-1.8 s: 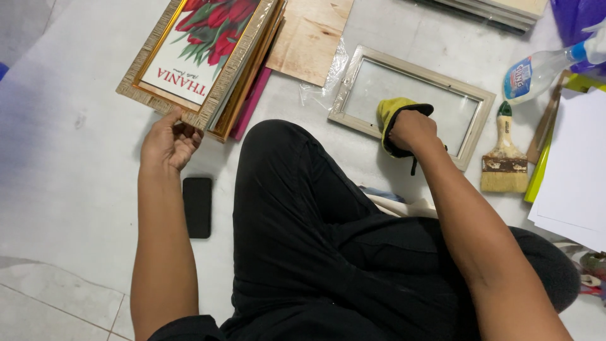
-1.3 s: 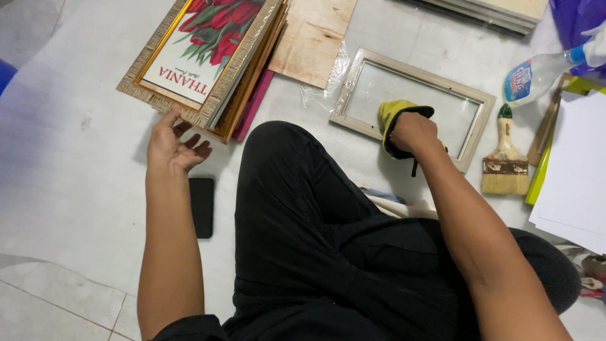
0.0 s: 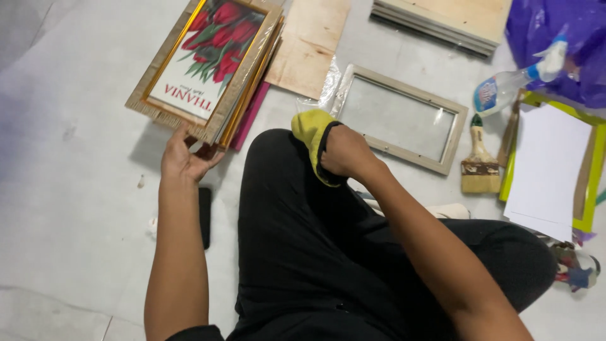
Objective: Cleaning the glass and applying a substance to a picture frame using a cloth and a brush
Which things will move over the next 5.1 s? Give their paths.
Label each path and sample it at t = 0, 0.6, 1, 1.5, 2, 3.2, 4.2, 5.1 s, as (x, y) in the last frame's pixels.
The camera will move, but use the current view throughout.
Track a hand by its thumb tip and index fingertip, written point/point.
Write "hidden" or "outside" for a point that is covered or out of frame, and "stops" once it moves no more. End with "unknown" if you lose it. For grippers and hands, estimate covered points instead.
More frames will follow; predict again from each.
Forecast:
yellow cloth with black trim: (315, 137) (411, 135) (384, 147) (379, 129) (365, 133) (372, 109) (382, 121) (369, 136)
woven-look picture frame with red tulip print: (205, 63) (219, 78) stops
left hand: (185, 112)/(196, 127) (198, 123)/(169, 142) (367, 36)/(356, 22) (356, 82)/(352, 71) (350, 89)/(352, 82) (353, 103)/(351, 87) stops
right hand: (326, 152)/(333, 146) (408, 143)/(414, 146) (388, 157)/(393, 156) (382, 135)/(385, 137) (375, 139)/(378, 144) (362, 115)/(367, 117) (378, 129)/(385, 134) (381, 147)/(384, 148)

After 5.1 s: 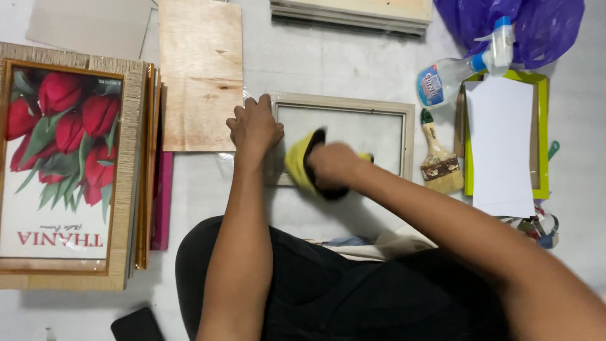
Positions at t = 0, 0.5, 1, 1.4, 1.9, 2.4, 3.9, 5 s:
yellow cloth with black trim: (306, 163) (323, 122) (328, 172) (381, 149) (386, 168) (398, 154) (394, 176) (313, 156)
left hand: (279, 129)/(267, 107) (278, 128)/(266, 106) (281, 130)/(266, 107) (284, 133)/(267, 110) (285, 131)/(268, 107) (368, 152)/(356, 128) (320, 133)/(302, 110) (297, 101)/(275, 88)
right hand: (323, 177)/(326, 172) (334, 139)/(336, 138) (342, 182)/(342, 178) (389, 159)/(393, 160) (389, 177)/(393, 176) (392, 175)/(397, 168) (387, 178)/(402, 175) (331, 169)/(331, 162)

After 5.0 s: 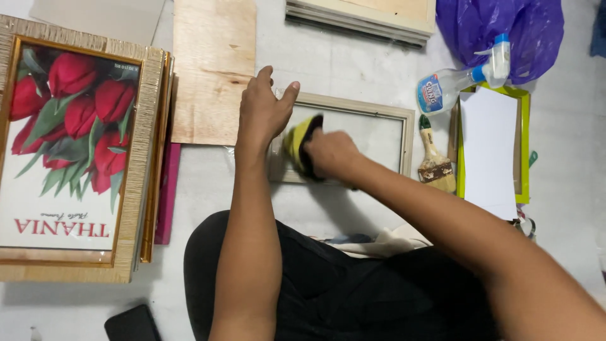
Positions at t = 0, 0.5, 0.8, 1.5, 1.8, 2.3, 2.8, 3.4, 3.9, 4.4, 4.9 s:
yellow cloth with black trim: (303, 145) (306, 159) (304, 126) (314, 128) (321, 145) (331, 124) (340, 122) (356, 136) (365, 138) (376, 156) (375, 168)
left hand: (295, 86)/(270, 73) (290, 94)/(270, 78) (290, 100)/(273, 85) (294, 103)/(274, 89) (293, 105)/(275, 90) (294, 107)/(277, 92) (300, 112)/(282, 94) (298, 104)/(286, 90) (299, 106)/(286, 92) (299, 108)/(286, 94) (308, 109)/(294, 91)
right hand: (322, 158)/(321, 151) (327, 170)/(327, 168) (320, 136)/(320, 133) (331, 145)/(328, 137) (337, 157)/(339, 152) (343, 138)/(346, 136) (348, 140)/(352, 132) (361, 156)/(367, 147) (369, 152)/(372, 150) (381, 173)/(388, 168) (374, 175)/(382, 173)

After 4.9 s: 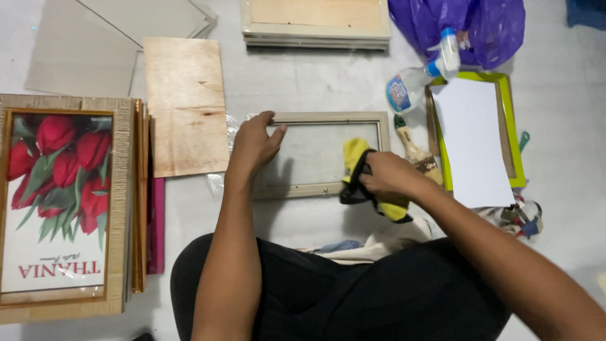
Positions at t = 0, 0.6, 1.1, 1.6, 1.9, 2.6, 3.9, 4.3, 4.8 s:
yellow cloth with black trim: (362, 172) (332, 156) (350, 150) (338, 146) (329, 144) (336, 168) (320, 152) (297, 151) (308, 154)
left hand: (283, 128)/(271, 114) (324, 154)/(330, 135) (328, 163)/(324, 146) (345, 155)/(349, 137) (342, 141)/(351, 133) (341, 173)/(348, 162) (339, 162)/(339, 152) (331, 155)/(330, 152) (345, 167)/(342, 165)
right hand: (360, 179)/(371, 176) (337, 189)/(331, 165) (366, 162)/(365, 172) (359, 160)/(356, 169) (362, 160)/(357, 171) (361, 163)/(356, 177) (348, 160)/(344, 170) (346, 166)/(341, 173) (341, 165)/(332, 166)

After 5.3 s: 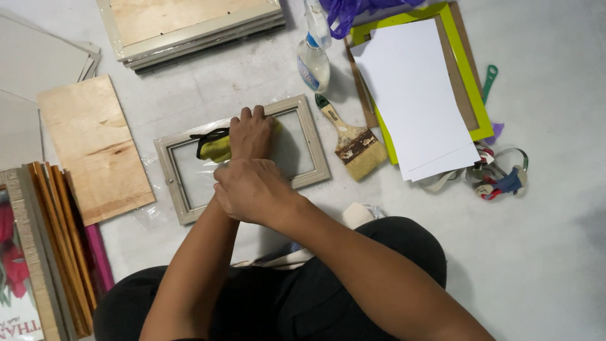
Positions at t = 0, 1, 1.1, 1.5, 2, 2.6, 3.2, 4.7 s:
yellow cloth with black trim: (229, 144) (212, 156) (212, 170) (207, 173) (207, 184) (211, 156) (204, 171) (239, 148)
left hand: (267, 129)/(268, 128) (252, 142)/(253, 140) (254, 160)/(256, 156) (252, 159)/(250, 154) (250, 155)/(249, 150) (253, 148)/(251, 138) (249, 160)/(248, 154) (232, 130)/(247, 133)
right hand: (219, 185)/(229, 188) (213, 187)/(231, 194) (211, 187)/(230, 191) (209, 193)/(227, 196) (214, 189)/(230, 191) (217, 192)/(233, 199) (215, 193)/(232, 196) (211, 151)/(239, 132)

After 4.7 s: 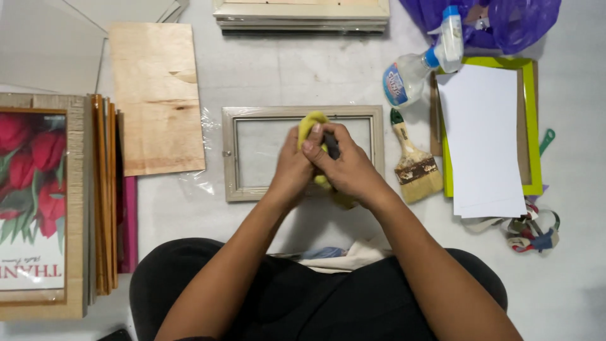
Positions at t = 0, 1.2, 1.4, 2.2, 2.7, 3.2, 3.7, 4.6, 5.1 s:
yellow cloth with black trim: (317, 147) (325, 165) (306, 139) (273, 151) (270, 131) (277, 173) (268, 146) (268, 134) (281, 161)
left hand: (321, 128)/(321, 133) (200, 90)/(197, 80) (192, 89)/(186, 80) (193, 86)/(192, 78) (199, 87)/(197, 80) (200, 87)/(198, 82) (207, 92)/(203, 85) (215, 95)/(206, 87) (216, 95)/(208, 87)
right hand: (301, 144)/(317, 130) (334, 178)/(325, 158) (312, 149)/(312, 135) (279, 158)/(274, 147) (281, 137)/(273, 127) (279, 176)/(282, 171) (275, 148)/(272, 145) (273, 140)/(274, 136) (289, 168)/(286, 159)

